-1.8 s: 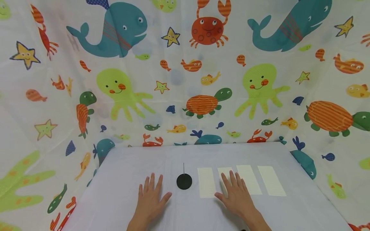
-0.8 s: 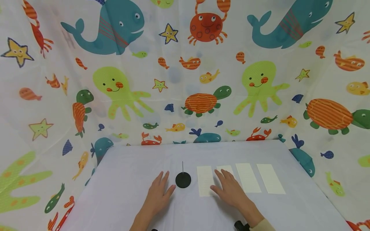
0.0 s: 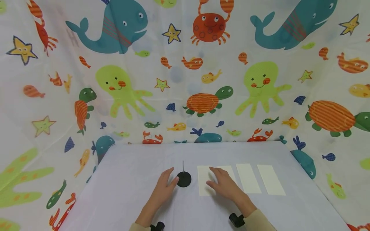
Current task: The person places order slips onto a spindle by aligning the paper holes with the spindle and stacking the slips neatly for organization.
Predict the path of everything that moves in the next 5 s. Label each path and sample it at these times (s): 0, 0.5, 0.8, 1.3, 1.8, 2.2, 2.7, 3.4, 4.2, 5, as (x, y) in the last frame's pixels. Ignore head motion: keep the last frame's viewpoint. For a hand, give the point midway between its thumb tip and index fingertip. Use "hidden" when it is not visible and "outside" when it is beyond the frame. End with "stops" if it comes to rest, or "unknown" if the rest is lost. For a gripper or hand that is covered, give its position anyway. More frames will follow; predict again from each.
left hand: (173, 174) (177, 176) (178, 176) (179, 178) stops
right hand: (206, 176) (205, 177) (205, 179) (205, 182) (205, 182) (204, 182) (204, 183) (204, 185) (205, 183) (204, 177)

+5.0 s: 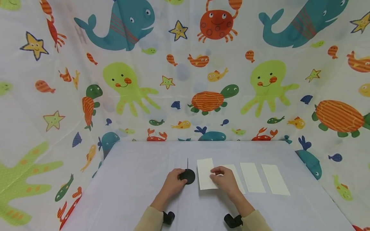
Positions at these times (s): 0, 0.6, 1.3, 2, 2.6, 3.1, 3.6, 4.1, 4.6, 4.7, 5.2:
white paper order slip: (206, 174) (205, 170) (202, 167) (197, 166) (196, 168) (195, 168) (195, 168) (195, 171) (194, 178) (194, 180) (194, 184)
left hand: (182, 177) (181, 177) (181, 176) (180, 163) (183, 154) (184, 154) (184, 155) (183, 161) (183, 166) (183, 167) (183, 171)
right hand: (208, 175) (206, 171) (203, 167) (199, 167) (197, 168) (196, 168) (196, 169) (196, 173) (195, 181) (195, 182) (196, 188)

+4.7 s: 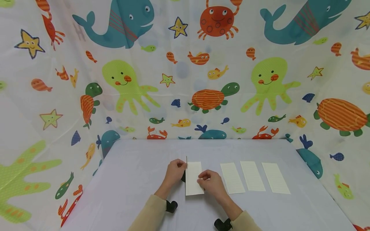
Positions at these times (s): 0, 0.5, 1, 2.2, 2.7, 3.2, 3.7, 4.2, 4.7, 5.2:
left hand: (183, 166) (183, 170) (182, 171) (185, 175) stops
right hand: (195, 181) (196, 187) (197, 188) (199, 191) (206, 196) (213, 194) (223, 184) (230, 179) stops

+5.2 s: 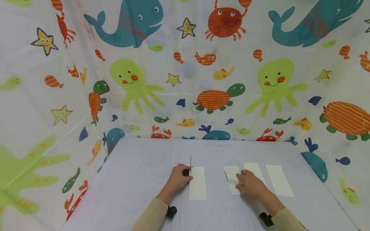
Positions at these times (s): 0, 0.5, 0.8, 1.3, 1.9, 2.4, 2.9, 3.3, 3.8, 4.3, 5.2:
white paper order slip: (233, 180) (232, 181) (232, 181) (230, 180) (227, 180) (220, 176) (218, 171) (213, 168) (209, 165) (204, 165) (200, 166)
left hand: (188, 174) (188, 174) (188, 174) (188, 174) (188, 174) (188, 174) (188, 174) (187, 172) (184, 161) (184, 153) (186, 151)
right hand: (234, 183) (234, 183) (232, 182) (229, 178) (227, 180) (221, 176) (217, 171) (212, 169) (207, 166) (202, 165) (198, 166)

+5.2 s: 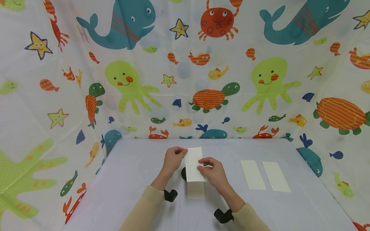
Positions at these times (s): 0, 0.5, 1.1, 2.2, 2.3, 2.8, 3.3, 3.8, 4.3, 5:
white paper order slip: (195, 164) (195, 165) (195, 165) (195, 166) (195, 166) (194, 172) (195, 176) (194, 180) stops
left hand: (183, 151) (184, 151) (184, 152) (185, 152) (185, 152) (184, 160) (184, 164) (185, 167) (184, 170) (185, 172)
right hand: (195, 165) (195, 165) (196, 167) (195, 167) (195, 168) (195, 174) (195, 180) (197, 185) (197, 189) (197, 189)

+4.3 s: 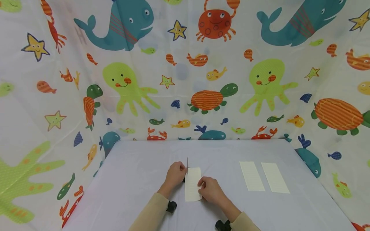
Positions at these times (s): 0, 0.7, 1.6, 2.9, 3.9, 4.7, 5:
right hand: (196, 190) (196, 191) (199, 192) (224, 193) (242, 177) (251, 176) (252, 178)

